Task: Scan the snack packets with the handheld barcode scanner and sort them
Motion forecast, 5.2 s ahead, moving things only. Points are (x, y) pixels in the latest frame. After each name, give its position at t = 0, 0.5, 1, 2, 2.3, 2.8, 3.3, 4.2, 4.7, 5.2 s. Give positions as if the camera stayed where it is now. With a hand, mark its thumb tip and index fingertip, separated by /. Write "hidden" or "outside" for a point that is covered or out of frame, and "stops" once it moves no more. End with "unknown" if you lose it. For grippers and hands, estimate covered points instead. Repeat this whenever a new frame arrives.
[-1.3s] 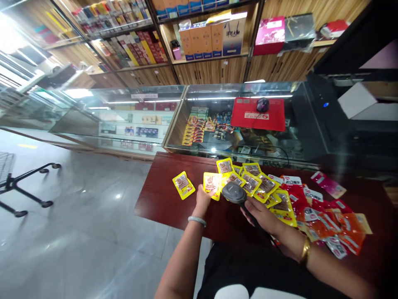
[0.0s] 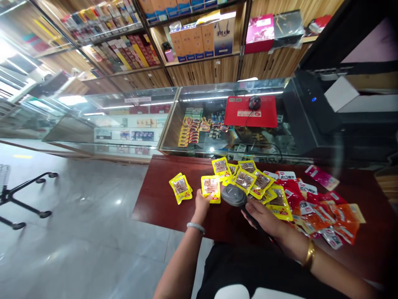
handheld barcode scanner: (236, 197) (238, 197) (242, 193) (256, 195) (261, 195) (263, 196) (256, 198) (273, 203) (280, 203) (266, 198)
yellow snack packet: (211, 189) (195, 185) (195, 185) (195, 185) (195, 185) (195, 185) (195, 185) hidden hidden hidden
yellow snack packet: (220, 167) (220, 167) (208, 172) (184, 183) stops
yellow snack packet: (244, 179) (244, 179) (244, 179) (244, 179) (245, 178) (239, 182) (224, 186) (198, 180) stops
yellow snack packet: (260, 184) (260, 184) (260, 184) (260, 184) (260, 184) (260, 184) (260, 184) (260, 184) (261, 179) (237, 189)
left hand: (212, 194)/(206, 192) (215, 177)/(204, 173) unknown

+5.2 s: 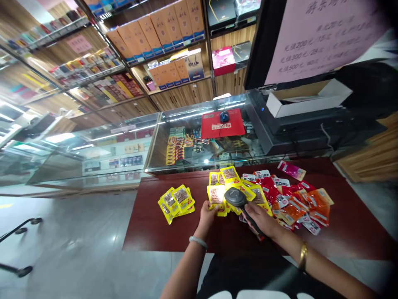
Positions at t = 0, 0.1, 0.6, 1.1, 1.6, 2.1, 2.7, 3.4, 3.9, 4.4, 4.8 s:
handheld barcode scanner: (237, 199) (232, 200) (226, 206) (239, 203) (227, 209) (223, 211) (245, 209) (241, 213) (236, 209) (239, 208) (230, 200)
yellow snack packet: (216, 196) (209, 199) (182, 214) (186, 219) stops
yellow snack packet: hidden hidden (218, 198) (223, 199) (204, 212) (179, 207) (172, 205) stops
yellow snack packet: hidden hidden (242, 196) (242, 196) (242, 196) (242, 196) (236, 198) (228, 203) (193, 203) stops
yellow snack packet: hidden hidden hidden hidden (219, 183) (219, 183) (219, 183) (219, 183) (219, 183) (219, 184) (210, 201)
left hand: (219, 206)/(213, 206) (214, 207)/(209, 208) (203, 209)/(197, 204) (224, 200)/(220, 203) (202, 219)/(200, 222) (180, 217)/(178, 218) (234, 202)/(227, 199) (224, 203)/(224, 204) (187, 202)/(184, 199) (221, 185)/(220, 188) (209, 207)/(209, 205)
right hand: (244, 204)/(244, 214) (240, 206)/(240, 214) (232, 211)/(235, 218) (246, 210)/(248, 219) (234, 215)/(237, 223) (229, 217)/(233, 224) (253, 216)/(254, 226) (249, 218)/(250, 228) (243, 214)/(246, 223) (247, 212)/(247, 221) (237, 205)/(240, 214)

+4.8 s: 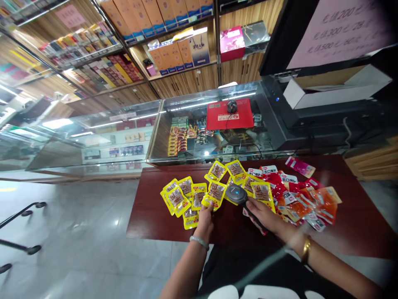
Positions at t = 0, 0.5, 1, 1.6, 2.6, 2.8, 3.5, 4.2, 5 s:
handheld barcode scanner: (238, 196) (230, 200) (233, 191) (233, 185) (252, 196) (256, 196) (242, 191) (221, 203) (252, 203)
yellow snack packet: (215, 195) (177, 197) (173, 195) (173, 195) hidden hidden hidden hidden hidden
yellow snack packet: (216, 172) (216, 172) (217, 171) (216, 182) (184, 197) stops
yellow snack packet: (236, 170) (236, 170) (236, 170) (236, 170) (235, 169) (232, 173) (219, 186) (175, 210) (173, 206)
left hand: (214, 201)/(213, 199) (184, 207)/(184, 210) (217, 178)/(210, 170) (218, 191)/(216, 187) (233, 174)/(231, 173) unknown
right hand: (246, 202)/(247, 210) (238, 205)/(240, 213) (240, 195)/(241, 204) (240, 189)/(240, 198) (260, 202)/(259, 212) (264, 202)/(261, 211) (248, 198)/(249, 207) (228, 208)/(232, 216) (261, 211)/(259, 220)

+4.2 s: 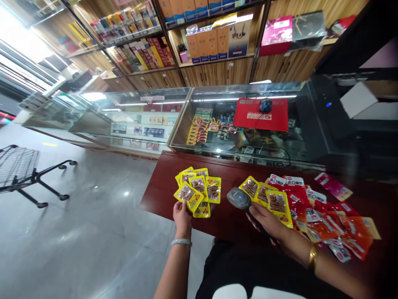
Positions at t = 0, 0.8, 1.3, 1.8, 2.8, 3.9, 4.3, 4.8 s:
handheld barcode scanner: (240, 200) (274, 208) (269, 202) (255, 200) (288, 211) (287, 215) (291, 215) (274, 208)
yellow snack packet: (249, 187) (251, 185) (237, 191) (199, 181) (219, 180) stops
yellow snack packet: (264, 194) (264, 194) (264, 194) (264, 194) hidden (206, 177) stops
yellow snack packet: (277, 203) (277, 203) (277, 203) (277, 203) (277, 203) (265, 198) (259, 200) (246, 198)
left hand: (185, 199)/(183, 202) (252, 192)/(243, 177) (242, 190)/(238, 190) (202, 183)/(195, 182) unknown
right hand: (248, 207)/(249, 215) (284, 219)/(278, 227) (279, 211)/(274, 221) (264, 208)/(261, 217) (298, 222)/(290, 232) (298, 226)/(289, 233) (300, 226)/(293, 234) (284, 218)/(279, 227)

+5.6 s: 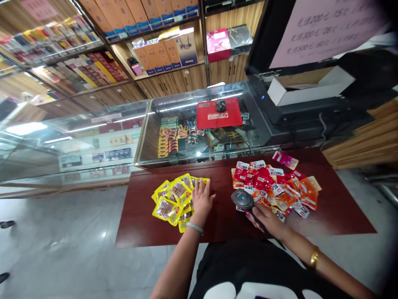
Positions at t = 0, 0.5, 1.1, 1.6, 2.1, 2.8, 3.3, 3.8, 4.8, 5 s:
handheld barcode scanner: (243, 201) (243, 201) (267, 197) (272, 197) (259, 199) (267, 195) (271, 190) (258, 200) (272, 198) (267, 198)
orange snack packet: hidden hidden (239, 176) (243, 186) (233, 191) (217, 198) stops
red snack packet: hidden (241, 170) (241, 170) (241, 170) (241, 170) (242, 170) (236, 172) hidden (213, 185) (213, 185)
red snack packet: hidden hidden hidden hidden hidden hidden hidden (257, 180) (245, 190) (239, 190)
left hand: (212, 195)/(207, 182) (212, 195)/(205, 182) (236, 184)/(227, 181) (240, 194)/(234, 191) unknown
right hand: (250, 207)/(249, 214) (250, 209)/(247, 214) (277, 204)/(273, 211) (284, 204)/(278, 210) (269, 204)/(265, 211) (277, 202)/(272, 208) (281, 196)/(276, 205) (269, 207)/(265, 214) (283, 205)/(278, 213) (277, 206)/(272, 212)

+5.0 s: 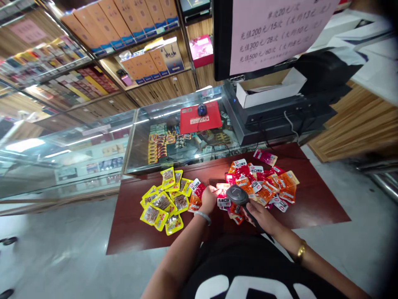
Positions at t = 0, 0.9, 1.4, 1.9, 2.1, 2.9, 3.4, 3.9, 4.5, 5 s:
handheld barcode scanner: (239, 197) (249, 195) (230, 196) (251, 200) (256, 202) (257, 203) (253, 203) (240, 202) (241, 205) (229, 206)
red snack packet: (220, 190) (191, 195) (191, 195) (191, 195) (191, 195) (191, 195) (191, 195) hidden hidden hidden
red snack packet: hidden (228, 180) (214, 191) (199, 195) (200, 193) (200, 193) (200, 193) hidden hidden hidden
orange snack packet: hidden hidden hidden hidden hidden (238, 191) (228, 193) (195, 191) stops
magenta snack packet: hidden (225, 201) (225, 201) (225, 201) (225, 201) (225, 201) (225, 201) (225, 201) (219, 206) (212, 205)
right hand: (246, 203)/(245, 210) (256, 202)/(253, 208) (238, 201)/(239, 210) (257, 206)/(257, 214) (264, 209)/(261, 216) (265, 211)/(264, 219) (260, 211)/(260, 219) (247, 209)/(249, 216) (247, 212)/(249, 219) (236, 212)/(237, 219)

